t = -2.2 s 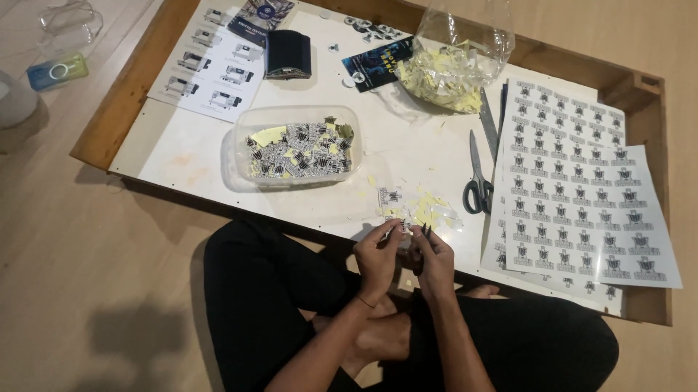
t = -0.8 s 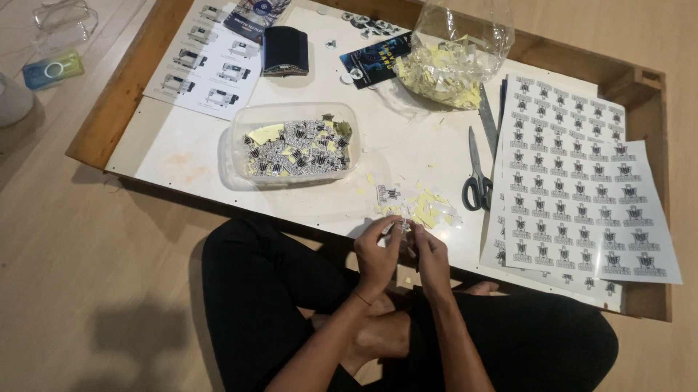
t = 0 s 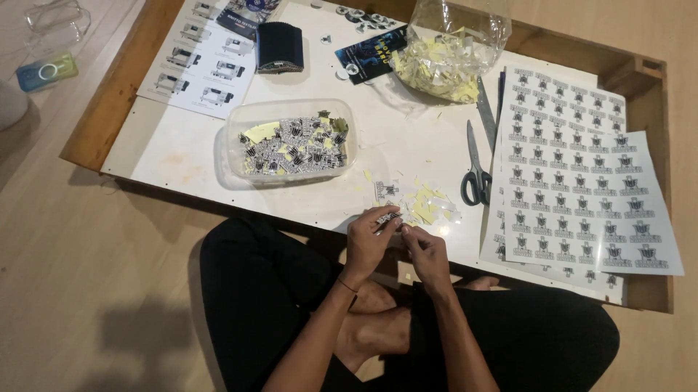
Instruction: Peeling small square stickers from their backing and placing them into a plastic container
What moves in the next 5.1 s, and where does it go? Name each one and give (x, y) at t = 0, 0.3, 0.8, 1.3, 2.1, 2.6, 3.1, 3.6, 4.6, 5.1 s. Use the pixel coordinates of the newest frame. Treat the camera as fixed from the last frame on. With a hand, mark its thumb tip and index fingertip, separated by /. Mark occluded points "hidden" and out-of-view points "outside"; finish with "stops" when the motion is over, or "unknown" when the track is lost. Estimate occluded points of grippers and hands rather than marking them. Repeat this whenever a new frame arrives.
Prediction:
small black thread snips: hidden hidden (421, 229) (420, 229) (428, 233) (389, 169) (368, 156) (398, 193) (423, 225) (426, 225)
small black-and-white logo sticker: (389, 219) (388, 219) (388, 218) (392, 219) (391, 217) (355, 156) hidden hidden hidden hidden
small black-and-white logo sticker: (386, 191) (386, 191) (386, 191) (386, 191) (386, 191) (385, 192) (384, 194) (383, 196) (393, 213) (394, 214)
left hand: (397, 219)/(399, 207) (398, 220)/(399, 208) (398, 219)/(397, 208) (402, 221)/(401, 210) (396, 218)/(398, 210) (371, 219)/(373, 205) (372, 217)/(370, 199) (357, 212)/(361, 201) (385, 217)/(386, 204) (386, 212)/(385, 196)
right hand: (405, 231)/(398, 251) (404, 229)/(400, 252) (410, 225)/(410, 223) (407, 228)/(406, 224) (404, 225)/(406, 224) (364, 163)/(369, 159) (362, 153)/(363, 144) (378, 205)/(392, 187) (398, 221)/(405, 216) (397, 224)/(406, 214)

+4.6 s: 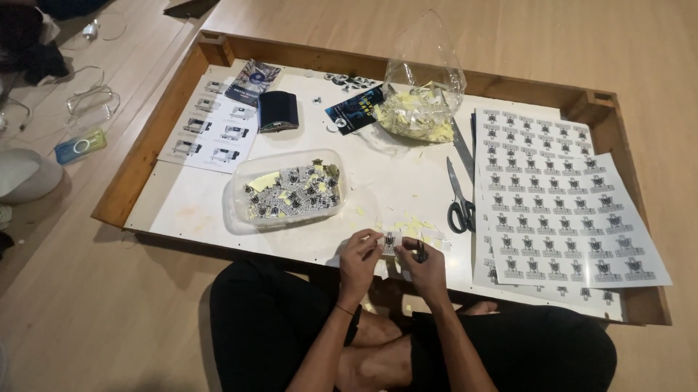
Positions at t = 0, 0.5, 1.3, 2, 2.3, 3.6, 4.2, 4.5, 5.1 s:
small black thread snips: (420, 252) (422, 252) (423, 257) (407, 245) (395, 245) stops
left hand: (382, 246)/(382, 234) (382, 241)/(380, 226) (381, 243)/(377, 227) (390, 255)/(392, 246) (379, 243)/(373, 244) (384, 247)/(382, 232) (384, 246)/(382, 234) (382, 243)/(381, 233) (386, 250)/(385, 239)
right hand: (396, 249)/(402, 244) (394, 252)/(403, 243) (435, 241)/(412, 245) (413, 243)/(403, 233) (399, 257)/(386, 253) (395, 258)/(386, 249) (395, 257)/(385, 252) (395, 256)/(385, 250) (397, 254)/(388, 247)

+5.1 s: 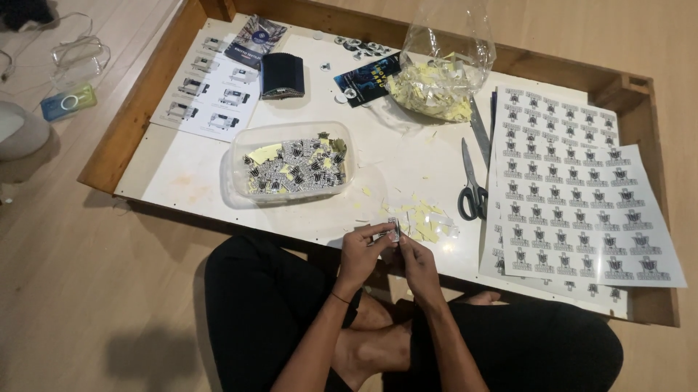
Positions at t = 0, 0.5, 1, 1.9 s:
small black thread snips: (399, 235) (395, 234) (397, 237) (438, 235)
small black-and-white logo sticker: (388, 231) (386, 231) (387, 231) (396, 243)
left hand: (392, 236)/(391, 224) (390, 236)/(389, 224) (389, 236)/(390, 225) (396, 249)/(402, 238)
right hand: (403, 241)/(393, 232) (401, 242)/(386, 245) (398, 241)/(389, 233) (422, 230)/(422, 226)

